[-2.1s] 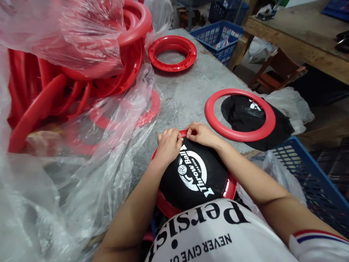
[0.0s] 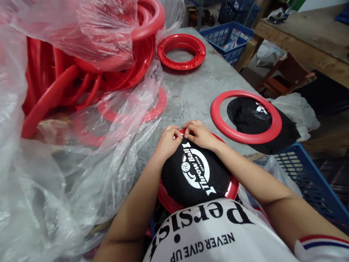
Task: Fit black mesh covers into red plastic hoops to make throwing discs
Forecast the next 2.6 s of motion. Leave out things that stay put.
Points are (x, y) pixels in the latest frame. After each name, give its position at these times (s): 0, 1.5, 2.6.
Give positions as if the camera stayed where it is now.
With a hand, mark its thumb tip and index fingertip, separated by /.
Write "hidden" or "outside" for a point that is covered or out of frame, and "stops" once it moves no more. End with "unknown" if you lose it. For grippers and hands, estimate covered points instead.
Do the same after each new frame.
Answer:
red plastic hoop with pegs: (197, 177) (198, 170) (201, 175)
left hand: (179, 137)/(181, 139) (171, 135)/(175, 136) (183, 134)/(185, 137)
right hand: (186, 136)/(186, 137) (194, 130)/(193, 132) (189, 133)/(191, 135)

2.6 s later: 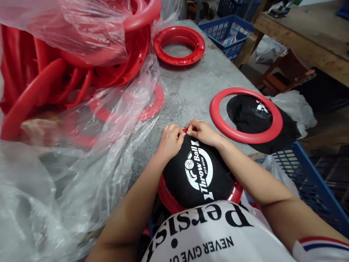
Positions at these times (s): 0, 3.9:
red plastic hoop with pegs: (200, 176) (187, 161)
black mesh cover with logo: (198, 172) (188, 155)
left hand: (181, 134)/(183, 137) (169, 129)/(164, 124)
right hand: (187, 133)/(189, 135) (229, 192)/(237, 201)

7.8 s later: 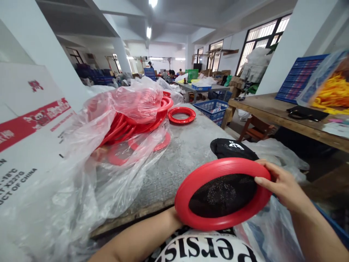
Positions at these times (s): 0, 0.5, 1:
red plastic hoop with pegs: (224, 194) (232, 198) (229, 195)
black mesh cover with logo: (222, 196) (230, 199) (227, 198)
smooth red plastic ring: (224, 194) (233, 197) (229, 195)
left hand: (192, 192)/(201, 199) (184, 191)/(186, 190) (204, 186)/(209, 174)
right hand: (253, 177)/(249, 169) (249, 184)/(250, 182) (234, 189)/(226, 179)

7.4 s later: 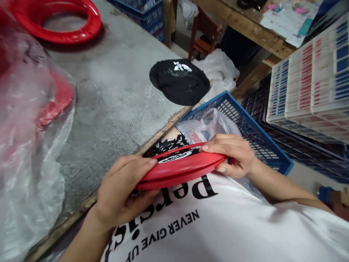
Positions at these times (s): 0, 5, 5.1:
red plastic hoop with pegs: (177, 170) (188, 169) (186, 170)
black mesh cover with logo: (176, 156) (183, 152) (181, 153)
smooth red plastic ring: (177, 163) (187, 162) (186, 163)
right hand: (218, 171)/(201, 149) (218, 166)/(227, 166) (218, 167)/(228, 168)

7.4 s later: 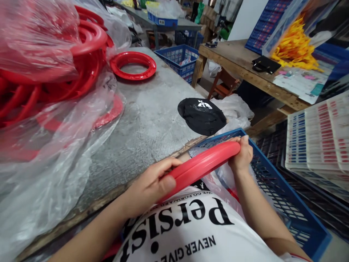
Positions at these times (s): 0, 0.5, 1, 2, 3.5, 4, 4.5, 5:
red plastic hoop with pegs: (196, 170) (193, 168) (203, 171) (208, 170) (196, 172) (196, 170) (194, 172) (198, 167)
black mesh cover with logo: hidden (194, 161) (197, 159) (203, 155) (195, 159) (195, 157) (193, 160) (200, 154)
smooth red plastic ring: (196, 167) (193, 169) (203, 163) (206, 160) (196, 166) (196, 164) (194, 166) (199, 161)
left hand: (182, 179)/(188, 169) (183, 170)/(191, 160) (181, 171)/(192, 162) (192, 176)/(203, 163) unknown
right hand: (247, 135)/(229, 145) (232, 135)/(219, 143) (240, 138)/(224, 146) (225, 173)/(226, 164) (219, 173)/(224, 167) (220, 173)/(222, 168) (222, 175)/(223, 168) (217, 154)/(212, 153)

